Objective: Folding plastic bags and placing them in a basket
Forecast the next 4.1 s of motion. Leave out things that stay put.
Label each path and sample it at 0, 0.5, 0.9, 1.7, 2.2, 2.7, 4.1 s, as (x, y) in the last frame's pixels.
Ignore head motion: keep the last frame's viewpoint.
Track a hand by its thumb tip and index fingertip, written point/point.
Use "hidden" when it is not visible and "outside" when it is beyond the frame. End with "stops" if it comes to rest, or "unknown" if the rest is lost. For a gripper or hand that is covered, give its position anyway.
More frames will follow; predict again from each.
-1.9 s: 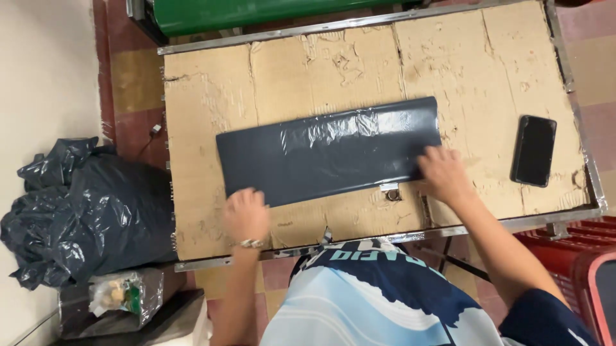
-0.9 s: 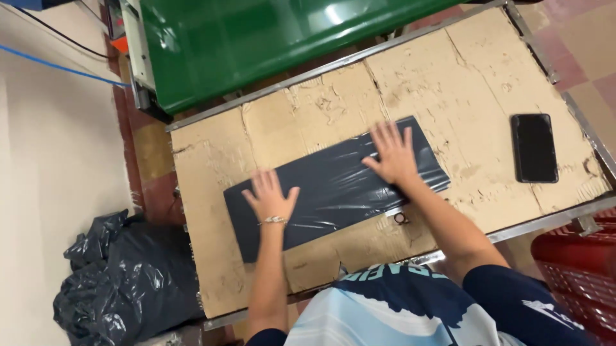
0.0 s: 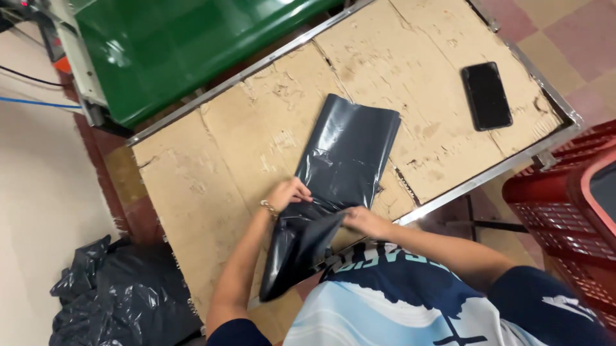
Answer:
black plastic bag: (332, 192) (352, 154) (352, 152) (350, 153) (349, 160) (369, 172) outside
left hand: (298, 182)/(310, 192) (299, 173)/(297, 173) (301, 166)/(299, 169) (346, 184)/(338, 156) (349, 187)/(340, 158) (308, 166)/(303, 159) (576, 204)/(567, 195)
right hand: (340, 224)/(339, 229) (368, 196)/(368, 199) (374, 193)/(375, 194) (345, 192)/(354, 153) (367, 135)/(391, 107) (378, 142)/(377, 129) outside

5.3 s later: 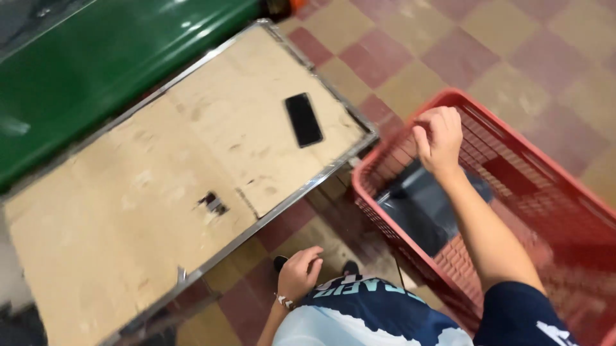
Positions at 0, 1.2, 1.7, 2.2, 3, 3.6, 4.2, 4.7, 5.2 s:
left hand: (319, 259)/(322, 250) (141, 222)/(143, 215) (135, 211)/(138, 211) (133, 210)/(135, 211) (135, 210)/(134, 211) (136, 175)/(140, 175) (97, 131)/(111, 133) (80, 154)/(103, 158) (164, 274)/(163, 263)
right hand: (417, 123)/(418, 123) (211, 175)/(217, 150) (197, 162)/(215, 147) (197, 161)/(209, 147) (203, 161)/(212, 148) (207, 162)/(216, 149) (205, 161)/(213, 147) (206, 145)/(216, 147) (216, 138)/(221, 133)

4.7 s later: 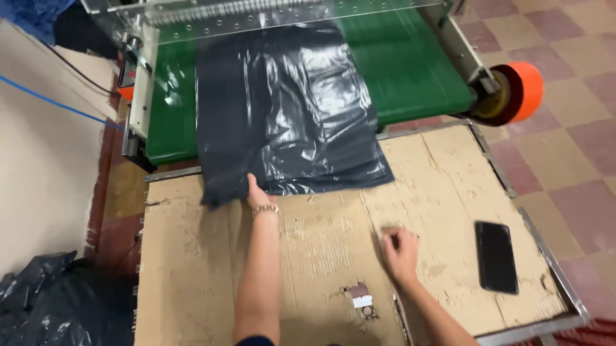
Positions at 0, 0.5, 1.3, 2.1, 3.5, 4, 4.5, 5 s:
black plastic bag: (287, 111) (305, 292) (323, 326) outside (283, 286) (296, 264) (295, 188) (298, 189)
left hand: (249, 173)/(260, 181) (267, 339)/(275, 328) (215, 326)/(210, 325) outside (327, 337)/(317, 306) (306, 256)/(303, 232) (282, 207)/(271, 186) (279, 207)/(274, 186)
right hand: (384, 231)/(386, 232) (407, 234)/(405, 225) (425, 289)/(425, 291) unknown

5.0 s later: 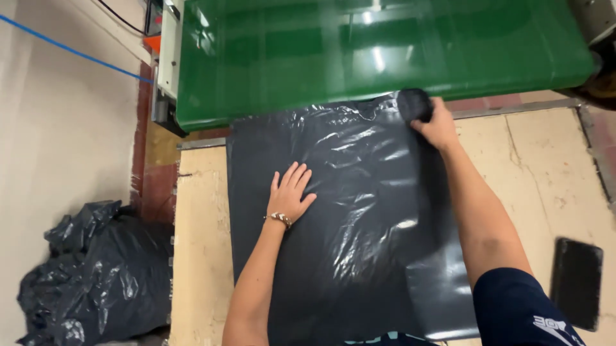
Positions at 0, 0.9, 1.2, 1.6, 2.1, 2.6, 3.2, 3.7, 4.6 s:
black plastic bag: (348, 221) (344, 265) (343, 261) (354, 259) (351, 255) (346, 273) (350, 281) (352, 273) (351, 272)
left hand: (315, 194)/(310, 170) (224, 208)/(214, 193) (305, 201)/(295, 176) (253, 184)/(250, 178) (223, 207)/(219, 207) (258, 297)/(262, 287) (287, 330)/(276, 305) (287, 284)/(268, 260) (295, 315)/(291, 298)
right hand: (415, 122)/(429, 100) (466, 196)/(447, 186) (374, 200)/(376, 171) (422, 172)/(423, 161) (468, 180)/(474, 177) (450, 291)/(438, 267) (420, 326)/(414, 290) (391, 293)/(406, 256) (332, 320)/(335, 281)

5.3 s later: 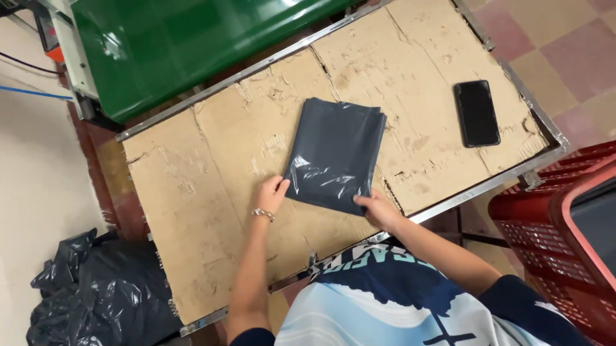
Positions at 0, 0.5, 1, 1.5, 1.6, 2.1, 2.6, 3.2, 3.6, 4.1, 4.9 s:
black plastic bag: (335, 156) (339, 158) (397, 186) outside outside outside outside outside outside hidden hidden
left hand: (288, 179)/(285, 182) (303, 157)/(284, 152) (349, 202)/(347, 195) (549, 223)/(556, 202) (602, 228)/(609, 201) (570, 222)/(570, 210) (608, 230)/(606, 216) (475, 261)/(477, 257) (377, 254)/(381, 246) (301, 236)/(307, 229) (258, 188)/(259, 189)
right hand: (352, 190)/(350, 190) (368, 201)/(375, 195) (417, 196)/(421, 169) outside outside outside outside outside (410, 179)/(408, 159) (354, 160)/(361, 134) (339, 150)/(348, 133)

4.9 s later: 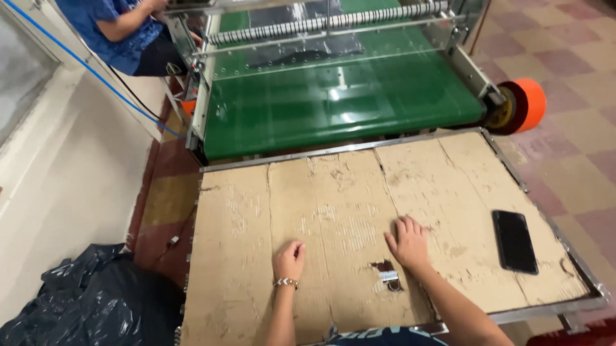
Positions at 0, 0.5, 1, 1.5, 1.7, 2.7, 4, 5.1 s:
black plastic bag: (303, 40) (303, 40) (303, 40) (303, 40) (303, 40) (303, 40) (336, 217) (332, 219)
left hand: (303, 243)/(303, 244) (304, 243)/(303, 246) (304, 242)/(303, 244) (304, 242)/(303, 245) (304, 238)/(303, 239) (305, 150)/(314, 155) (247, 211)/(248, 204) (251, 307)/(247, 312)
right hand: (384, 232)/(395, 220) (386, 229)/(395, 218) (386, 230)/(396, 218) (385, 230)/(395, 217) (385, 231)/(395, 217) (387, 230)/(395, 217) (470, 279)/(464, 271) (445, 264)/(454, 274)

